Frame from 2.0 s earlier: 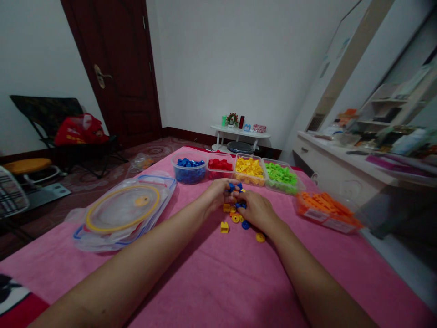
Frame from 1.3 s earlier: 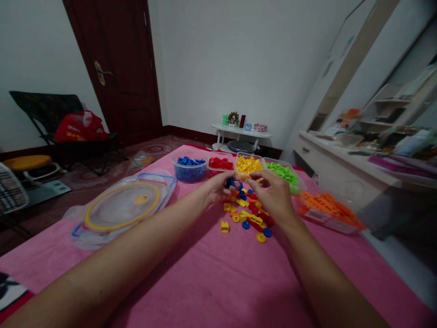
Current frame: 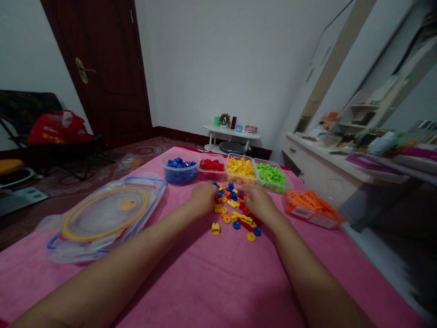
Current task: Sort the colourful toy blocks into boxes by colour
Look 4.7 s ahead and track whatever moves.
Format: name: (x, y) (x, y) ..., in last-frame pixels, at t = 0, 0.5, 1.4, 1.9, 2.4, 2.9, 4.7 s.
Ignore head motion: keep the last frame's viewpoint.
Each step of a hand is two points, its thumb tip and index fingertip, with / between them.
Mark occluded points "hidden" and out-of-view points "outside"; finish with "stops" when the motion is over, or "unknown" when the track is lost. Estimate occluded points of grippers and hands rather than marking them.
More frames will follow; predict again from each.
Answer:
left hand: (219, 200)/(216, 200) (220, 201)/(215, 199) (233, 194)/(234, 193) (236, 188)/(233, 195) (241, 191)/(238, 196) (244, 190)/(245, 191) (233, 193)/(231, 186)
right hand: (248, 197)/(237, 191) (249, 201)/(243, 191) (240, 189)/(239, 187) (234, 192)/(229, 187) (293, 178)/(293, 175) (250, 193)/(245, 185) (244, 197)/(239, 192)

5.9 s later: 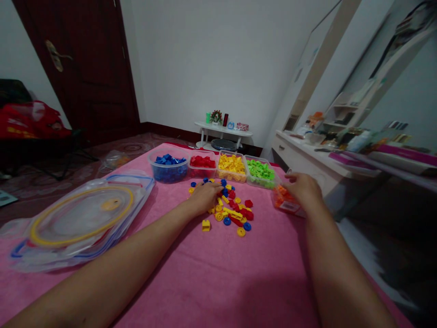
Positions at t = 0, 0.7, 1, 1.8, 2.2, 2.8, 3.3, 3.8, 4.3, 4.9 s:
bunch of orange blocks: hidden hidden hidden (222, 188) (222, 187) (221, 185) (230, 182) hidden hidden hidden
left hand: (215, 197)/(225, 191) (221, 198)/(227, 177) (221, 199)/(224, 192) (226, 184)/(225, 181) (222, 182)/(220, 179) (224, 176)/(221, 170) (224, 173)/(229, 169) (240, 217)/(245, 201) (229, 204)/(232, 205) (223, 190)/(228, 186)
right hand: (283, 183)/(286, 177) (247, 183)/(245, 182) (240, 189)/(236, 188) (225, 192)/(223, 185) (225, 188)/(228, 186) (221, 187)/(224, 188) (229, 181)/(233, 180) (300, 185)/(301, 179) (252, 208)/(245, 203) (235, 202)/(230, 199)

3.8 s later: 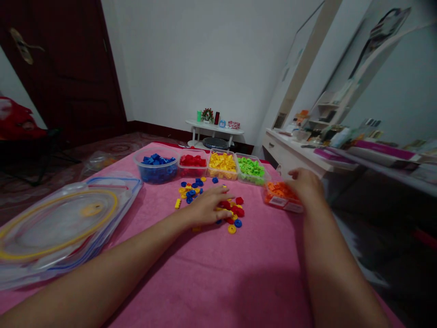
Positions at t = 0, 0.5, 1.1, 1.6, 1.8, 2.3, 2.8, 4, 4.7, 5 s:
handful of red blocks: hidden hidden (219, 193) (213, 193) (206, 167) hidden hidden hidden hidden hidden
left hand: (230, 215)/(235, 199) (220, 202)/(223, 203) (213, 188)/(219, 184) (217, 183)/(221, 187) (211, 160)/(212, 164) (218, 178)/(219, 177) (227, 190)/(221, 194) (195, 154)/(196, 149) (199, 160)/(199, 155) (219, 142)/(216, 132)
right hand: (287, 181)/(288, 175) (243, 205)/(236, 200) (225, 200)/(221, 197) (222, 176)/(222, 170) (230, 171)/(229, 170) (238, 191)/(233, 191) (232, 204)/(233, 201) (233, 173)/(231, 172) stops

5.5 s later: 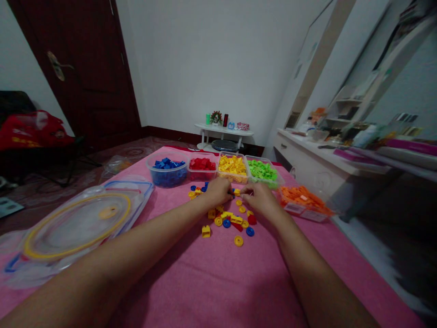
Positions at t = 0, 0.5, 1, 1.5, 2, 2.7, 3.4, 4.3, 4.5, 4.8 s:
red disc block: (252, 220) (251, 218) (245, 196) hidden hidden hidden hidden hidden hidden hidden
long red block: (237, 226) (237, 226) (237, 226) (235, 212) (233, 199) hidden hidden hidden hidden hidden
left hand: (233, 197)/(231, 195) (226, 199)/(227, 203) (203, 196)/(200, 193) (214, 211)/(215, 208) (222, 193)/(221, 199) (225, 190)/(232, 185) (198, 187)/(205, 184) stops
right hand: (245, 196)/(241, 198) (256, 224)/(252, 216) (244, 202)/(243, 200) (235, 218)/(234, 218) (232, 202)/(233, 204) (225, 184)/(228, 186) (204, 143)/(206, 144) (243, 188)/(242, 186) (238, 194)/(239, 191) (236, 192)/(232, 190)

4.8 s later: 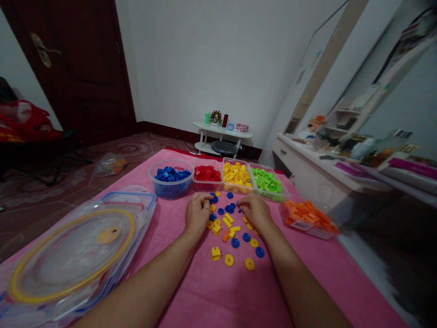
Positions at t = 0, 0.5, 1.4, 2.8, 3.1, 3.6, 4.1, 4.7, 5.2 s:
few blue blocks: hidden hidden hidden (222, 218) (212, 194) hidden hidden hidden hidden
left hand: (206, 203)/(213, 199) (206, 203)/(213, 199) (196, 195)/(203, 191) (193, 193)/(199, 190) (192, 193)/(199, 190) (190, 192)/(197, 189) (191, 193)/(198, 190) (190, 192)/(196, 189) (194, 192)/(198, 188)
right hand: (244, 207)/(238, 204) (241, 200)/(237, 198) (218, 207)/(212, 203) (223, 221)/(216, 218) (210, 197)/(208, 194) (197, 149)/(192, 156) (242, 250)/(246, 221) (210, 212)/(210, 202) (219, 206)/(213, 202)

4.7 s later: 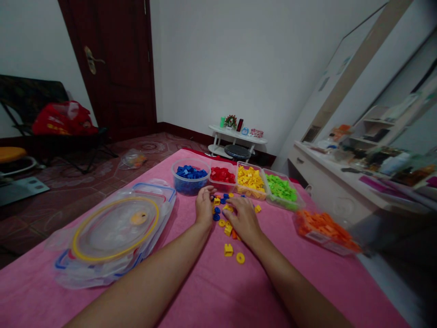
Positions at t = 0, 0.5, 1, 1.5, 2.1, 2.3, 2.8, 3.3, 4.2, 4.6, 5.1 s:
handful of blue blocks: hidden hidden hidden hidden hidden hidden (218, 193) (212, 192) (223, 203) (228, 201) hidden
left hand: (207, 190)/(213, 188) (210, 190)/(215, 187) (213, 201)/(220, 196) (223, 197)/(224, 195) (225, 210)/(223, 207) (228, 206)/(226, 208) (221, 186)/(224, 190) (215, 186)/(217, 186) (229, 198)/(234, 201) (228, 193)/(235, 193) (208, 148)/(209, 149)
right hand: (225, 210)/(225, 202) (233, 206)/(228, 202) (228, 217)/(224, 213) (231, 216)/(227, 214) (236, 208)/(232, 204) (237, 206)/(232, 200) (227, 205)/(223, 204) (228, 216)/(221, 214) (243, 194)/(241, 191) (246, 192)/(243, 190) (260, 187)/(256, 187)

